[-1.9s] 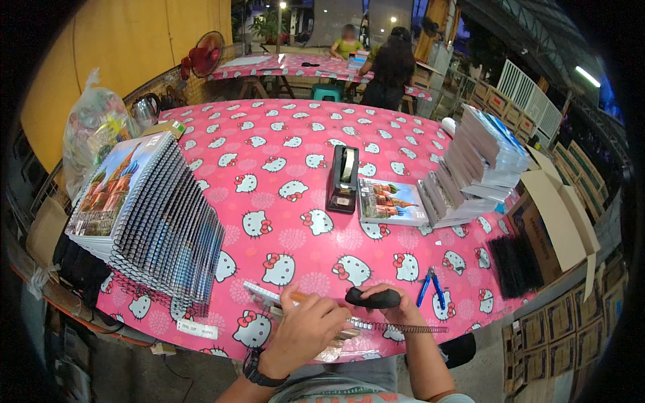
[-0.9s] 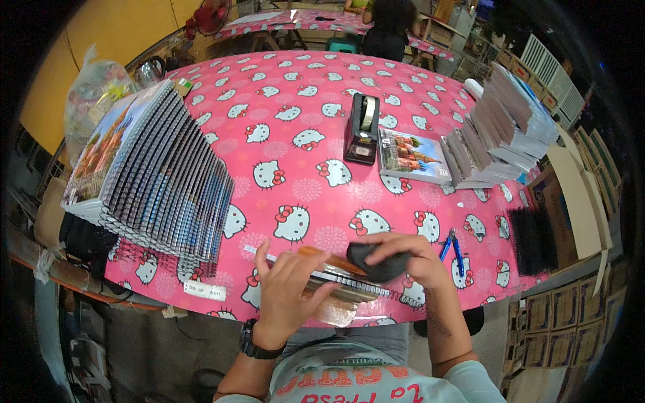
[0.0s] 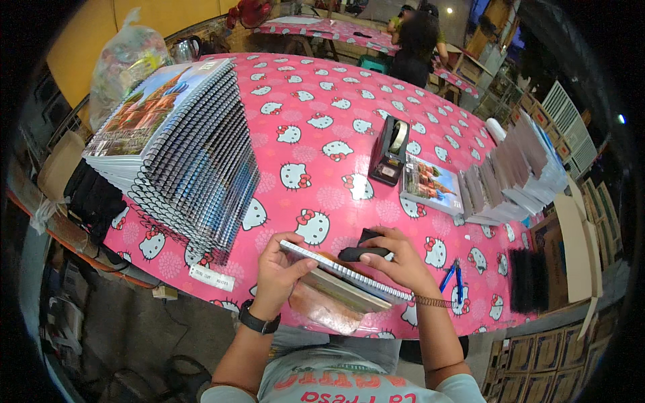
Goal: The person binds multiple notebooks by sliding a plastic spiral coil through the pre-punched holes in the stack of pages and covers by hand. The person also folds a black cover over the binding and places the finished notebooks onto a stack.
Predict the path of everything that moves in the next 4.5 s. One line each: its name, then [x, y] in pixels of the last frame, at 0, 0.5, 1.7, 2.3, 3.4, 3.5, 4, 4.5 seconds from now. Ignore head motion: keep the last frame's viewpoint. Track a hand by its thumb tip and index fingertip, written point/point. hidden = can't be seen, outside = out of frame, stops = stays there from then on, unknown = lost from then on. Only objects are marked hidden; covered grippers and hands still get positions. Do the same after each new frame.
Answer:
notebook with cathedral cover: [343, 276] [345, 282] [400, 284] [398, 287] [200, 47] [150, 49] [152, 101] [169, 90]
black curved rubber pad: [364, 250] [356, 248] [381, 241] stops
black plastic spiral coil: [378, 285] [363, 286] [429, 261] [437, 273] [333, 70] [237, 66] [189, 120] [198, 101]
left hand: [315, 264]/[300, 234] [307, 259]/[299, 236] [386, 255]/[387, 236] [386, 270]/[390, 260] [130, 143]/[105, 108] [83, 115]/[86, 98] [83, 134]/[110, 126] [97, 313]/[110, 271]
right hand: [364, 259]/[365, 246] [359, 259]/[352, 245] [405, 268]/[413, 242] [396, 278]/[409, 258] outside outside [235, 56]/[227, 56] [420, 196]/[422, 189]

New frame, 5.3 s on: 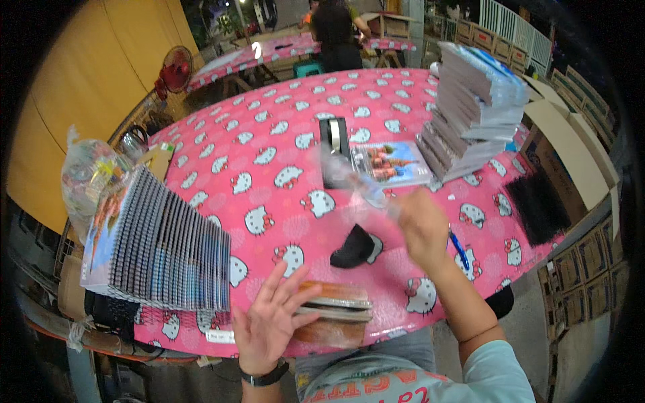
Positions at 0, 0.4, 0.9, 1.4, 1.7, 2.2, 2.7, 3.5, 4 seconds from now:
notebook with cathedral cover: [358, 183] [310, 257] [322, 296] [349, 281] [339, 279] [357, 275] [356, 274] [364, 275] [317, 273]
black plastic spiral coil: hidden hidden hidden hidden hidden hidden [507, 222] [498, 222] [427, 273]
left hand: [236, 303]/[284, 263] [277, 314]/[257, 277] [279, 299]/[271, 266] [252, 263]/[234, 236] [246, 271]/[242, 257] [250, 266]/[254, 262] [255, 257]/[254, 244] [245, 263]/[242, 244] [385, 292]/[368, 262]
right hand: [389, 222]/[385, 205] [388, 284]/[403, 244] [384, 320]/[385, 292] [343, 297]/[353, 256] [414, 251]/[417, 232] [516, 223]/[527, 212] [514, 218]/[515, 218] [507, 214]/[507, 208] [427, 281]/[412, 265]

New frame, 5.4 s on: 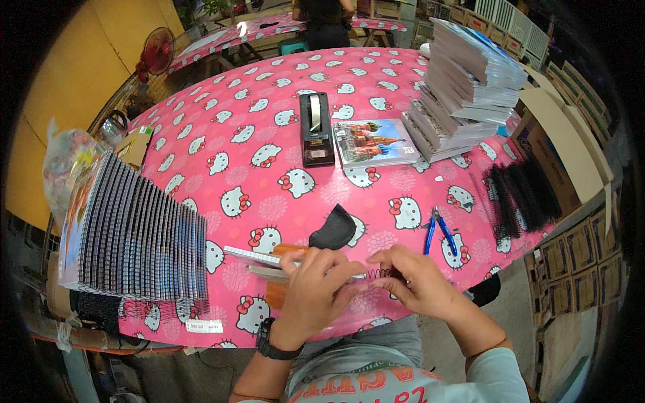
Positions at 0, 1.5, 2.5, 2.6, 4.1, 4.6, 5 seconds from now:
notebook with cathedral cover: [282, 264] [280, 259] [271, 259] [272, 261] [272, 255] [277, 261] [282, 259]
black curved rubber pad: [334, 230] [375, 245] [371, 256] [374, 260] [377, 253] [359, 259] [350, 260]
wooden slotted book stand: [277, 284] [280, 278] [309, 295] stops
black plastic spiral coil: [388, 274] [398, 279] [395, 276] [397, 276] [396, 287] [396, 295] [386, 290]
left hand: [358, 284]/[358, 268] [357, 282]/[349, 265] [346, 283]/[337, 267] [348, 284]/[341, 268] [335, 281]/[329, 270] [321, 279]/[312, 267] [322, 280]/[312, 263]
right hand: [377, 282]/[371, 256] [393, 245]/[372, 241] [371, 244]/[364, 239] [370, 249]/[365, 241] [387, 267]/[382, 252] [368, 276]/[364, 266] [376, 260]/[358, 249]

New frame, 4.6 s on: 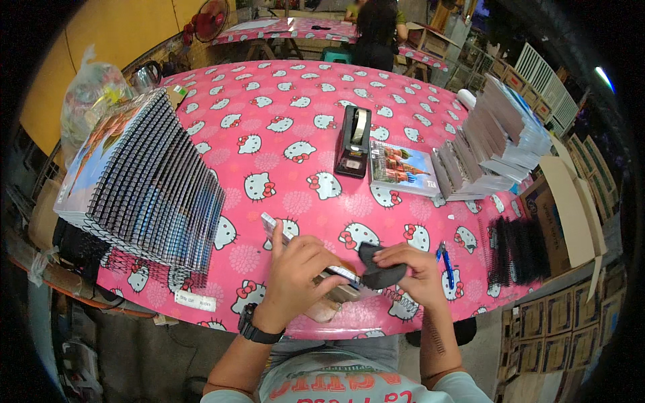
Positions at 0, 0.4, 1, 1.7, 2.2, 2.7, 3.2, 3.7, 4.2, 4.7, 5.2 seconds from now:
notebook with cathedral cover: [302, 252] [307, 251] [318, 259] [320, 261] [319, 258] [323, 254] [334, 260] [334, 263] [336, 262] [341, 265] [357, 274]
black curved rubber pad: [381, 268] [372, 267] [373, 246] [377, 260] [360, 261] [355, 240] [350, 246] [333, 235] [315, 227] [355, 234] [357, 234]
black plastic spiral coil: [408, 307] [399, 301] [397, 294] [395, 296] [380, 292] [371, 281] [367, 280] [355, 275] [346, 265] [356, 261] [356, 246]
left hand: [340, 279]/[337, 265] [341, 280]/[337, 262] [342, 276]/[339, 264] [322, 265]/[316, 249] [319, 265]/[312, 245] [311, 251]/[273, 205] [297, 239]/[280, 212] [289, 234]/[283, 211] [291, 235]/[284, 212] [292, 234]/[293, 216] [341, 252]/[341, 237]
right hand: [386, 285]/[386, 275] [395, 272]/[384, 258] [368, 271]/[376, 243] [387, 263]/[358, 254] [364, 274]/[348, 252] [356, 247]/[341, 238] [348, 245]/[336, 235] [335, 232]/[322, 223] [324, 217]/[311, 222] [350, 244]/[358, 225] [346, 258]/[359, 242]

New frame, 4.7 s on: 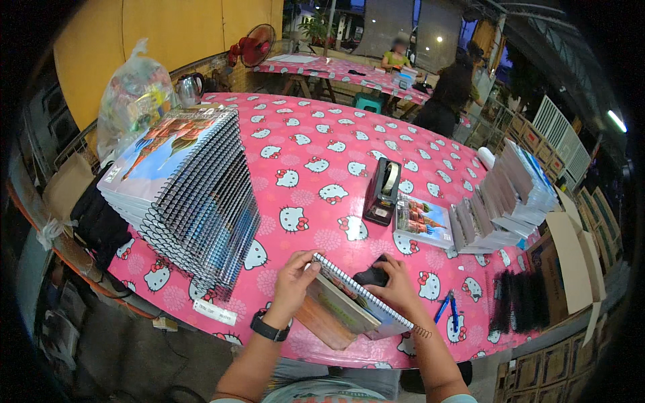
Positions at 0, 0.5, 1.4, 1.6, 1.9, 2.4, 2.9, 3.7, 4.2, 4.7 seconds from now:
notebook with cathedral cover: [358, 299] [375, 307] [177, 108] [150, 134] [170, 141] [163, 143] stops
notebook with cathedral cover: [422, 219] [422, 219] [422, 219] [422, 219] [422, 219] [433, 217] [436, 215] [374, 284] [349, 285] [339, 292]
black plastic spiral coil: [371, 298] [382, 280] [113, 91] [119, 128] hidden hidden hidden hidden hidden hidden
left hand: [323, 266]/[324, 250] [367, 284]/[370, 271] [120, 142]/[97, 123] [103, 160]/[97, 149] [105, 170]/[114, 158] [82, 185]/[84, 167] [295, 292]/[313, 272] [304, 270]/[310, 255] [290, 272]/[288, 260] [285, 275]/[289, 261]
right hand: [368, 282]/[376, 266] [374, 288]/[386, 276] [478, 241]/[487, 214] [429, 247]/[428, 237] [444, 247]/[447, 240] [410, 240]/[412, 229] [422, 257]/[421, 249] [390, 325]/[393, 317] [381, 321]/[385, 310] [382, 319]/[383, 307]

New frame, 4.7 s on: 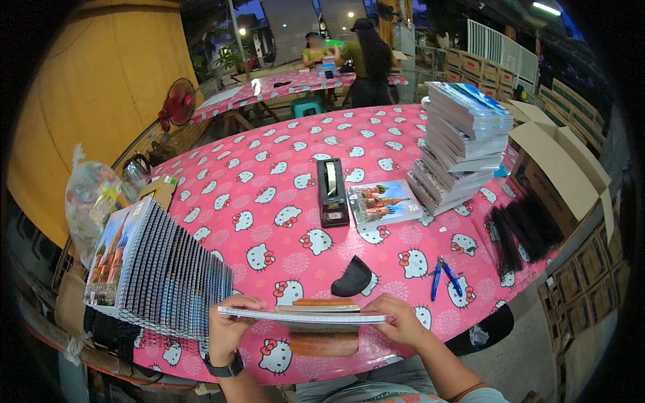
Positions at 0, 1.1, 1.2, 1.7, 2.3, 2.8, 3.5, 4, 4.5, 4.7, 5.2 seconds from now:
notebook with cathedral cover: [304, 316] [303, 308] [311, 309] [303, 309] [302, 309] [300, 311] [293, 304] [299, 306] stops
black curved rubber pad: [352, 278] [352, 278] [352, 278] [352, 278] [352, 278] [352, 278] [354, 286] [393, 312] [373, 309] [381, 308] [368, 299]
wooden slotted book stand: [324, 332] [324, 332] [324, 332] [324, 332] [324, 332] [324, 332] [289, 325] stops
black plastic spiral coil: hidden [496, 241] [486, 238] [393, 305] [382, 307] [382, 313] [381, 325] [418, 343] [416, 341] [401, 334] [371, 330]
left hand: [259, 316]/[255, 303] [253, 301]/[224, 280] [308, 317]/[281, 289] [365, 318]/[356, 300] [367, 313]/[362, 291] [363, 326]/[359, 305] [363, 325]/[361, 320] [364, 326]/[357, 317] [360, 332]/[355, 320] [341, 325]/[334, 315] [336, 327]/[319, 295]
right hand: [369, 321]/[365, 309] [502, 220]/[500, 208] [483, 236]/[480, 220] [389, 311]/[380, 297] [379, 309]/[372, 303] [375, 316]/[366, 297] [353, 304]/[354, 276] [422, 298]/[381, 303] [391, 305]/[364, 304] [410, 309]/[367, 306] [385, 309]/[361, 302]

